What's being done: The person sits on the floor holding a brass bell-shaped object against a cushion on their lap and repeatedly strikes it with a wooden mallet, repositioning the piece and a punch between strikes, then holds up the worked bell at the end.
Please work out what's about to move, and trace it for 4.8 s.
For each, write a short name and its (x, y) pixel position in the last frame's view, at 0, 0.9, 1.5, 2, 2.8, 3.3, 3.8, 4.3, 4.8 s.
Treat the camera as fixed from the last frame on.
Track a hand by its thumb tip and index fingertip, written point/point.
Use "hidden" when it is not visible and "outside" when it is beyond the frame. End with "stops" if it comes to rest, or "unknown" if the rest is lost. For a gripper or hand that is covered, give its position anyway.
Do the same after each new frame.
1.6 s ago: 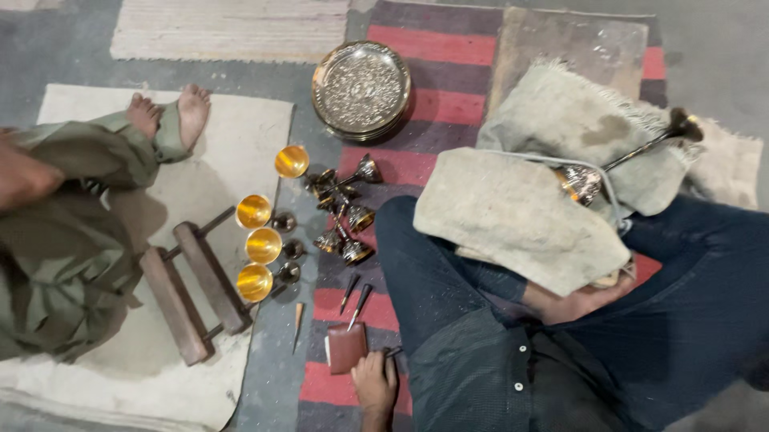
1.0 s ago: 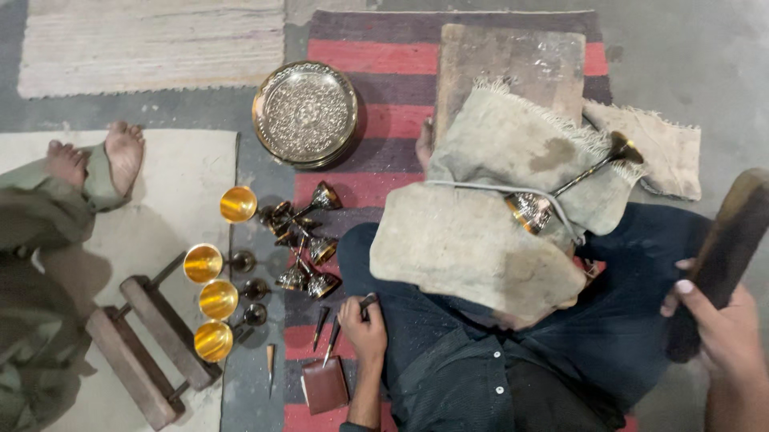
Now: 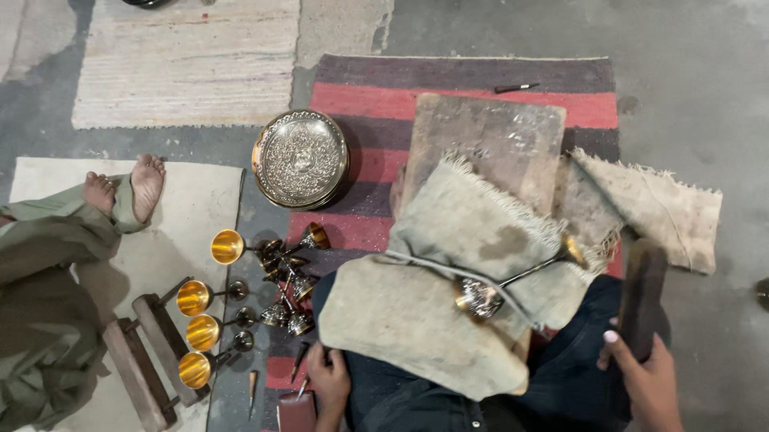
engraved brass goblet with long stem: (505, 283) (505, 283) (505, 283) (503, 286) (525, 274) stops
flat wooden mallet stick: (639, 318) (533, 398) outside outside (605, 425) (678, 416) (619, 373) (657, 388) (613, 363)
dark-handled engraving punch: (327, 355) (322, 350) (309, 314) (303, 309) (525, 296) (528, 313) (531, 309) (531, 307) (527, 303)
left hand: (334, 342)/(331, 342) (329, 340)/(328, 343) (313, 319)/(313, 304) (311, 318)/(309, 300) (510, 316)/(535, 285) (508, 326)/(540, 307) (509, 325)/(539, 304) (511, 320)/(543, 301) (508, 318)/(540, 295)
right hand: (611, 337)/(613, 326) (541, 408)/(553, 405) (549, 218)/(586, 225) (564, 246)/(571, 236) outside (602, 401)/(646, 393) (611, 388)/(652, 369) (604, 385)/(651, 359) (610, 380)/(655, 350)

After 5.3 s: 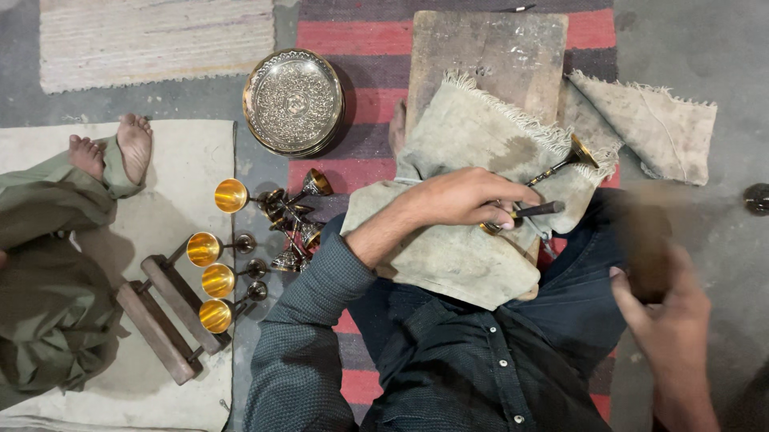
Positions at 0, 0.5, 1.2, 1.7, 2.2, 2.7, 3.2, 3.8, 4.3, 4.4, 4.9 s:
flat wooden mallet stick: (646, 246) (644, 230) (609, 210) (657, 192) (607, 195) (641, 174) (622, 168) (646, 152) (592, 171) (638, 154) (602, 166)
dark-handled engraving punch: (531, 211) (530, 201) (523, 197) (522, 193) (517, 191) (516, 188) (512, 185) (509, 187) (506, 186) (506, 183) (502, 179)
left hand: (513, 229)/(540, 202) (511, 225)/(538, 192) (508, 220)/(531, 185) (506, 217)/(527, 184) (504, 215)/(524, 183) (503, 214)/(526, 181) (501, 211)/(524, 176) (498, 214)/(517, 180) (495, 210)/(516, 176) (495, 207)/(519, 172) (491, 201)/(512, 171)
right hand: (612, 282)/(651, 241) (625, 263)/(670, 234) (632, 254)/(663, 202) (634, 237)/(668, 182) (634, 235)/(660, 176) (633, 224)/(663, 179) (636, 219)/(642, 160) (633, 211)/(638, 167) (633, 208)/(637, 152) (632, 200)/(649, 145) (631, 207)/(635, 154)

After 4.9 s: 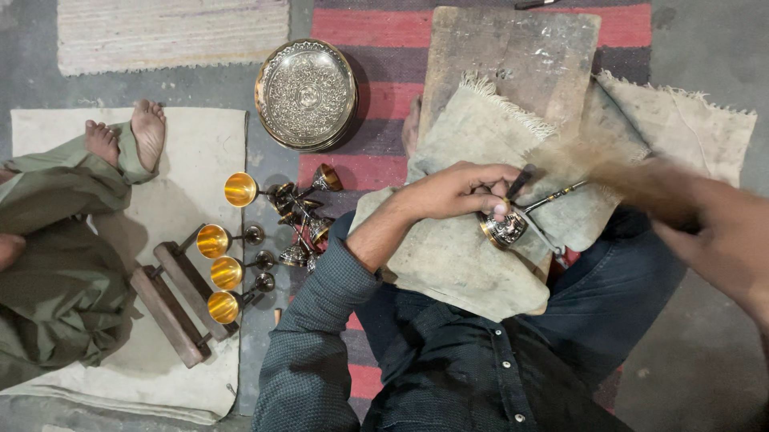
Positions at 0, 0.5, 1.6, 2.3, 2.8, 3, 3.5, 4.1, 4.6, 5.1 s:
flat wooden mallet stick: (625, 182) (713, 247) (688, 246) (654, 251) (661, 245) (659, 243) (661, 240) (667, 236) (703, 238) (643, 238)
dark-handled engraving punch: (517, 186) (531, 164) (566, 206) stops
left hand: (503, 208)/(528, 178) (526, 192)/(539, 160) (547, 224)/(575, 200) (543, 226)/(577, 204) (543, 225)/(577, 202) (541, 226)/(576, 202) stops
right hand: (652, 222)/(662, 167) (656, 299)/(699, 266) (621, 277)/(656, 255) (620, 283)/(648, 263) (616, 284)/(646, 259) (618, 282)/(647, 259) (630, 274)/(661, 255) (640, 271)/(671, 256) (639, 275)/(669, 255) (641, 272)/(678, 246)

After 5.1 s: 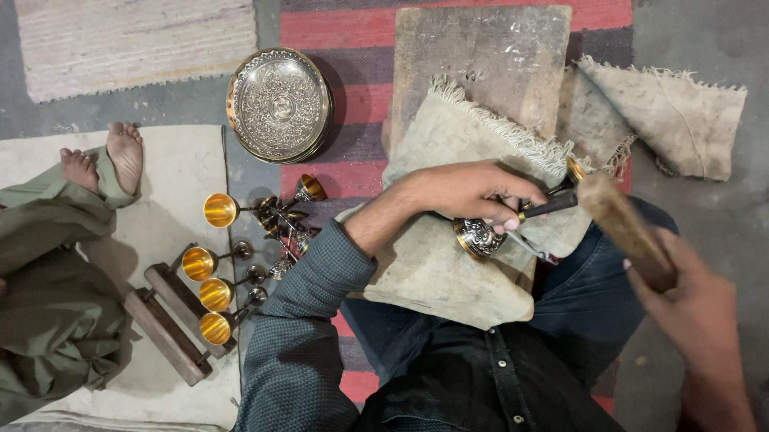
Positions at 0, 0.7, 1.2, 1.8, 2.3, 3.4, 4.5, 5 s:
flat wooden mallet stick: (627, 234) (659, 233) (670, 255) (556, 344) (556, 344) (706, 318) (625, 268) (620, 258)
dark-handled engraving punch: (542, 208) (540, 207) (514, 167) (402, 265) (392, 254) (546, 222) (547, 209) (548, 212)
left hand: (517, 228)/(551, 210) (516, 226)/(546, 209) (503, 192)/(524, 159) (409, 287)/(411, 266) (402, 281)/(400, 257) (530, 238)/(559, 213) (530, 228)/(556, 199) (524, 233)/(555, 207)
right hand: (628, 267)/(664, 238) (632, 267)/(661, 245) (643, 295)/(684, 279) (562, 215)/(600, 192) (610, 208)/(624, 194) (637, 339)/(652, 330) (587, 292)/(622, 271) (593, 283)/(622, 252)

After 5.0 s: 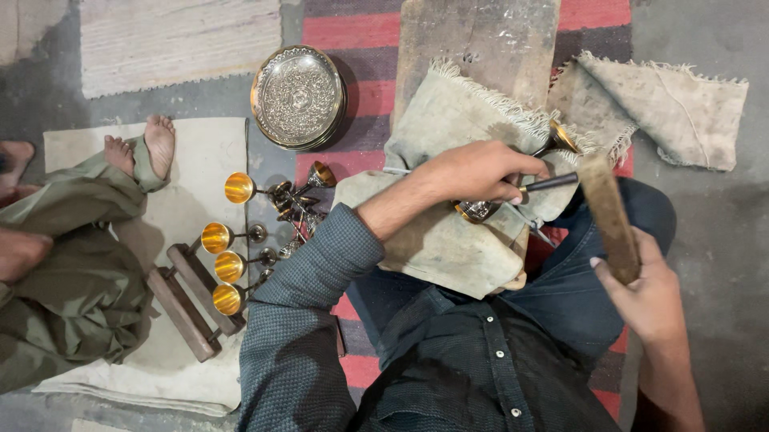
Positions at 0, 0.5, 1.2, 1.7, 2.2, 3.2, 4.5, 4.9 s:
flat wooden mallet stick: (610, 220) (650, 224) (612, 225) (609, 256) (620, 256) (615, 250) (575, 230) (570, 223)
dark-handled engraving punch: (543, 184) (541, 182) (541, 180) (527, 207) (529, 212) (528, 210) (525, 201) (522, 197)
left hand: (520, 204)/(550, 179) (523, 201)/(553, 178) (519, 198)/(545, 177) (506, 222)/(533, 199) (507, 228)/(536, 205) (506, 225)/(536, 202) (505, 217)/(534, 190) (501, 214)/(530, 186)
right hand: (594, 263)/(621, 231) (601, 259)/(633, 242) (608, 269)/(634, 239) (593, 291)/(629, 267) (597, 273)/(639, 263) (613, 275)/(656, 265) (626, 264)/(667, 246) (635, 269)/(666, 239)

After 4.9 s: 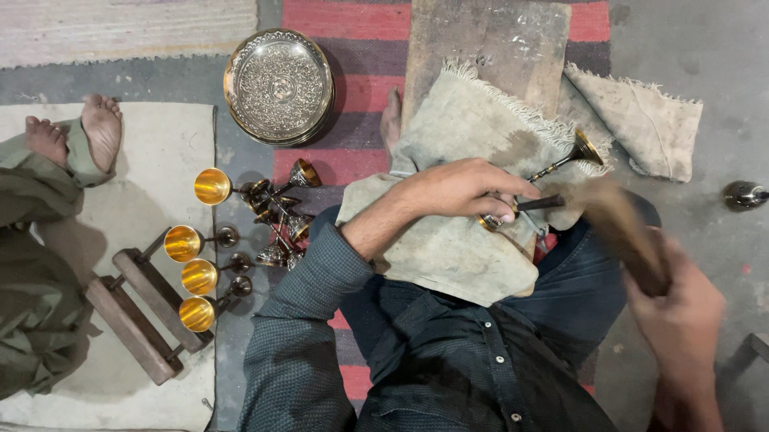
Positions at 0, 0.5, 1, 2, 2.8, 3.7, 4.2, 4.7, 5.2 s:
engraved brass goblet with long stem: (536, 178) (536, 178) (536, 178) (546, 243) (501, 336) stops
flat wooden mallet stick: (626, 240) (645, 248) (588, 375) (588, 375) (588, 375) (558, 269) (637, 275) (679, 276) (623, 253)
dark-handled engraving punch: (532, 205) (511, 166) (456, 223) (486, 260) (462, 369) (432, 271) (500, 242) (511, 243) (508, 245)
left hand: (511, 221)/(539, 194) (505, 194)/(523, 157) (449, 228)/(456, 203) (505, 264)/(526, 228) (479, 389)/(491, 343) (440, 277)/(433, 254) (506, 260)/(509, 226) (506, 263)/(520, 229) (503, 265)/(512, 230)
right hand: (625, 274)/(655, 247) (627, 285)/(666, 252) (532, 268)/(552, 234) (580, 248)/(553, 227) (543, 351)/(504, 319) (557, 281)/(561, 242) (650, 296)/(660, 278) (626, 273)/(636, 272) (632, 273)/(631, 228)

